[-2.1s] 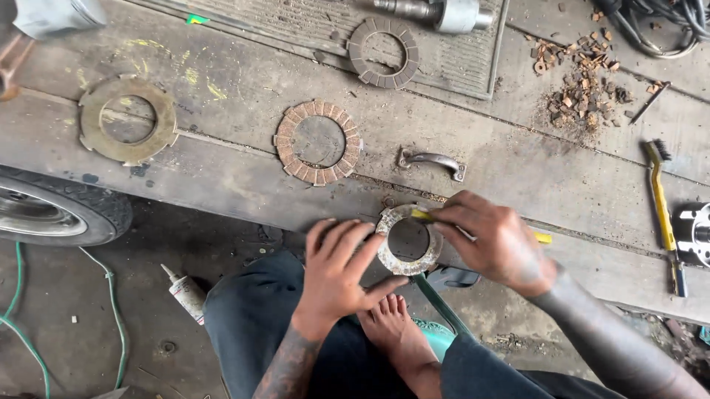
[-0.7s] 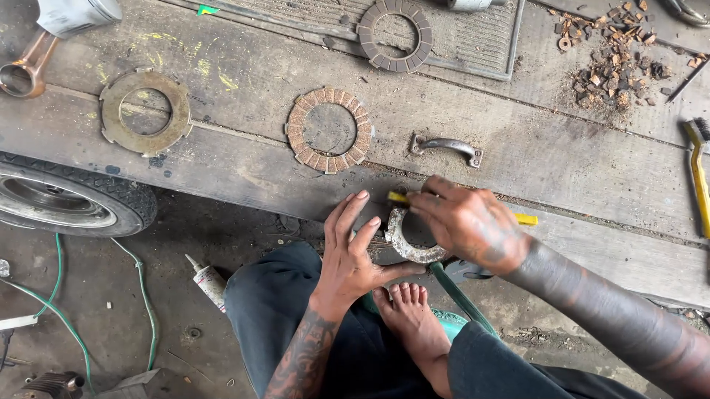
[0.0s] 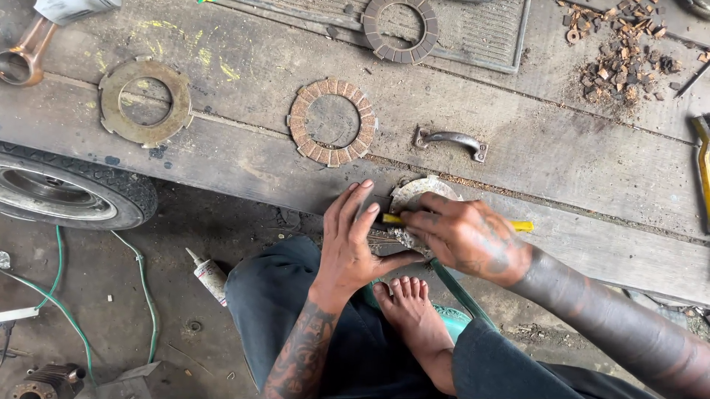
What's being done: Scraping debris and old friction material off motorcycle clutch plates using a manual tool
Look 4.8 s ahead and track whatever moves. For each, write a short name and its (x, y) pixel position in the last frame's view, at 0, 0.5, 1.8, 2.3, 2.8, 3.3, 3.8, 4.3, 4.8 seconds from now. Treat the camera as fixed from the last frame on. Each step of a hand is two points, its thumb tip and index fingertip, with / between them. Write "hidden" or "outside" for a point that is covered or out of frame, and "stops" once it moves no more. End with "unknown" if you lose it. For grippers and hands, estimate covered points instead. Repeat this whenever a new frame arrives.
small yellow wire brush: (455, 223) (479, 240) (511, 250) (510, 236) (516, 209) (515, 199) (506, 197) (489, 190) (475, 161)
silver clutch plate with rusty back: (425, 213) (431, 210) (427, 216) (428, 215) (427, 216) (426, 217) (429, 210) (434, 199) (435, 194)
left hand: (423, 254)/(381, 201) (424, 257)/(406, 195) (429, 257)/(408, 201) (430, 259)/(408, 200) (431, 260)/(409, 201) (430, 260)/(408, 201) (426, 250)/(408, 202) (421, 239)/(404, 211) (446, 254)/(443, 221)
right hand: (413, 231)/(406, 231) (435, 248)/(425, 240) (469, 250)/(462, 243) (469, 232)/(463, 228) (470, 213)/(466, 210) (471, 197)/(468, 193) (459, 194)/(454, 190) (444, 183)/(441, 176) (465, 169)/(462, 160)

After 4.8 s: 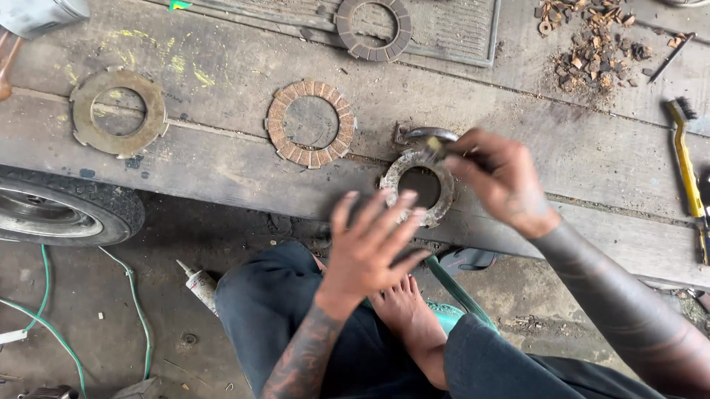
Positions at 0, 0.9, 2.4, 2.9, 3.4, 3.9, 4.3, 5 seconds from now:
small yellow wire brush: (455, 153) (502, 139) (576, 109) stops
silver clutch plate with rusty back: (417, 187) (373, 186) (429, 245) (425, 255) (535, 167) (478, 211) (483, 201) (261, 207)
left hand: (431, 247)/(426, 214) (342, 206)/(335, 199) (396, 278)/(372, 285) (390, 332)/(367, 323) (443, 312)/(433, 309) (367, 275)/(367, 252) (159, 131)/(141, 126) (211, 230)/(212, 201)
right hand: (445, 161)/(442, 152) (507, 155)/(513, 151) (461, 252)/(486, 256) (448, 242)/(477, 246) (579, 142)/(565, 165) (509, 198)/(504, 216) (513, 189)/(516, 206) (427, 248)/(400, 224)

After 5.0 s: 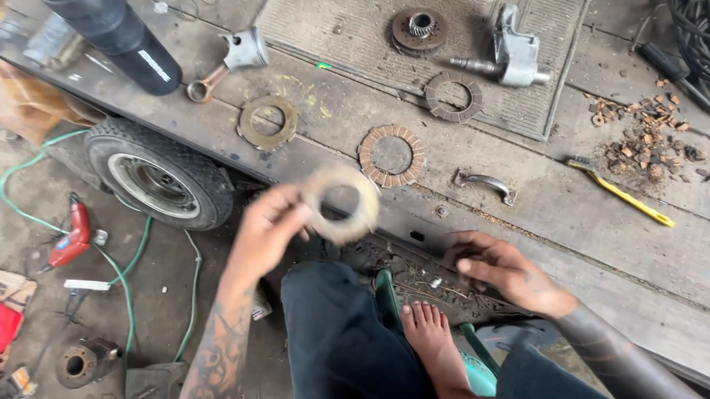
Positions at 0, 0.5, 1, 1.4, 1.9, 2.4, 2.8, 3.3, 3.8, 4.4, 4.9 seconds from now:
silver clutch plate with rusty back: (339, 204) (265, 117) stops
copper-brown friction plate: (390, 155) (390, 155) (392, 155) (397, 162) (402, 142) (355, 213) (367, 160) (354, 102) (343, 92) stops
dark friction plate: (453, 96) (453, 96) (453, 96) (453, 96) (453, 96) (453, 96) (453, 96) (453, 96) (451, 94) outside (418, 19)
left hand: (307, 206)/(312, 188) (239, 129)/(227, 123) (375, 153)/(366, 135) (384, 146)/(379, 132) (384, 130)/(387, 116) (339, 157)/(353, 176) (348, 96)/(350, 125) (345, 50)/(335, 68) (431, 119)/(451, 106) outside (422, 15)/outside
right hand: (461, 264)/(442, 243) (487, 252)/(465, 237) (491, 252)/(470, 236) (498, 249)/(478, 232) (504, 248)/(486, 230) (505, 247)/(484, 231) (503, 248)/(486, 232) (507, 241)/(487, 228) (505, 242)/(485, 230) (504, 241)/(482, 231) (503, 237)/(481, 228)

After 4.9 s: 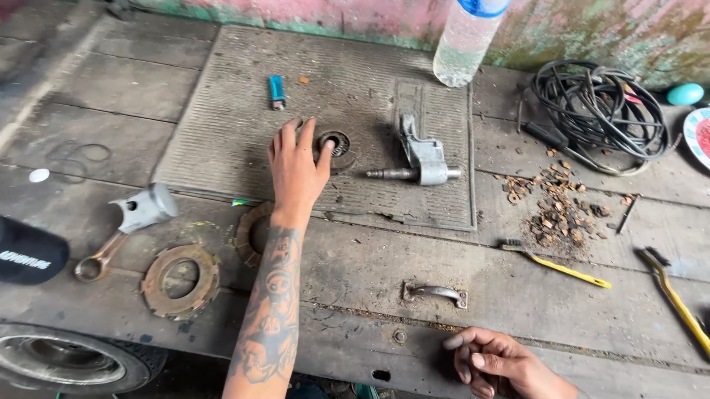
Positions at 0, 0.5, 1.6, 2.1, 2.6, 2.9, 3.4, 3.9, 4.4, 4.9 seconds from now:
left hand: (332, 145)/(314, 120) (355, 172)/(327, 125) (356, 166)/(317, 120) (361, 163)/(322, 117) (362, 171)/(314, 128) (357, 170)/(317, 120) (358, 176)/(312, 123) (339, 179)/(304, 136) (349, 173)/(315, 132) (347, 174)/(315, 130)
right hand: (472, 359)/(447, 348) (474, 358)/(448, 350) (474, 353)/(444, 346) (475, 353)/(444, 347) (475, 352)/(444, 346) (477, 352)/(445, 347) (463, 316)/(439, 300) (360, 138)/(363, 132) (360, 135)/(355, 124) (358, 135)/(354, 130)

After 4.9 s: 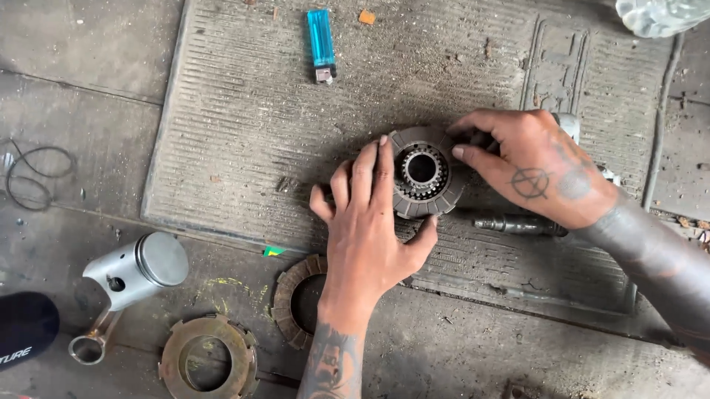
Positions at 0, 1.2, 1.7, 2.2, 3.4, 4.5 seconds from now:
dark friction plate: (422, 173) (421, 165) (415, 168) (413, 164) (407, 151) (410, 125)
left hand: (434, 221)/(384, 142) (434, 213)/(375, 139) (416, 220)/(363, 144) (415, 218)/(354, 144) (416, 223)/(367, 149) (377, 205)/(344, 144)
right hand: (457, 151)/(448, 133) (450, 130)/(438, 106) (429, 222)/(398, 100) (445, 213)/(418, 76) (450, 200)/(412, 55) (447, 170)/(404, 48)

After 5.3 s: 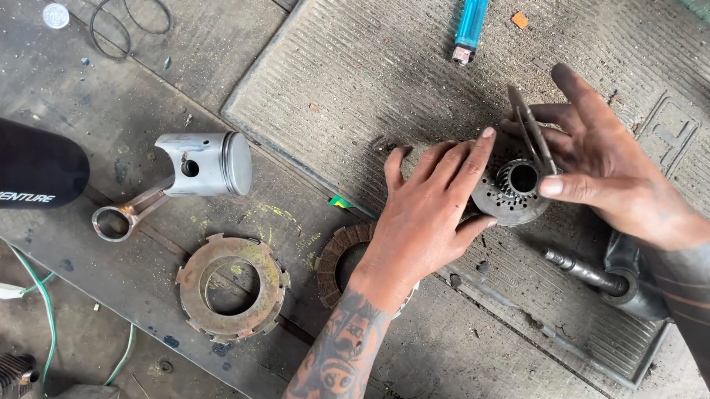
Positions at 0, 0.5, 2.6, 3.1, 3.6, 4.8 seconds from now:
dark friction plate: (531, 131) (578, 136) (479, 168) stops
right hand: (547, 185)/(557, 67) (580, 205)/(626, 59) outside outside outside outside

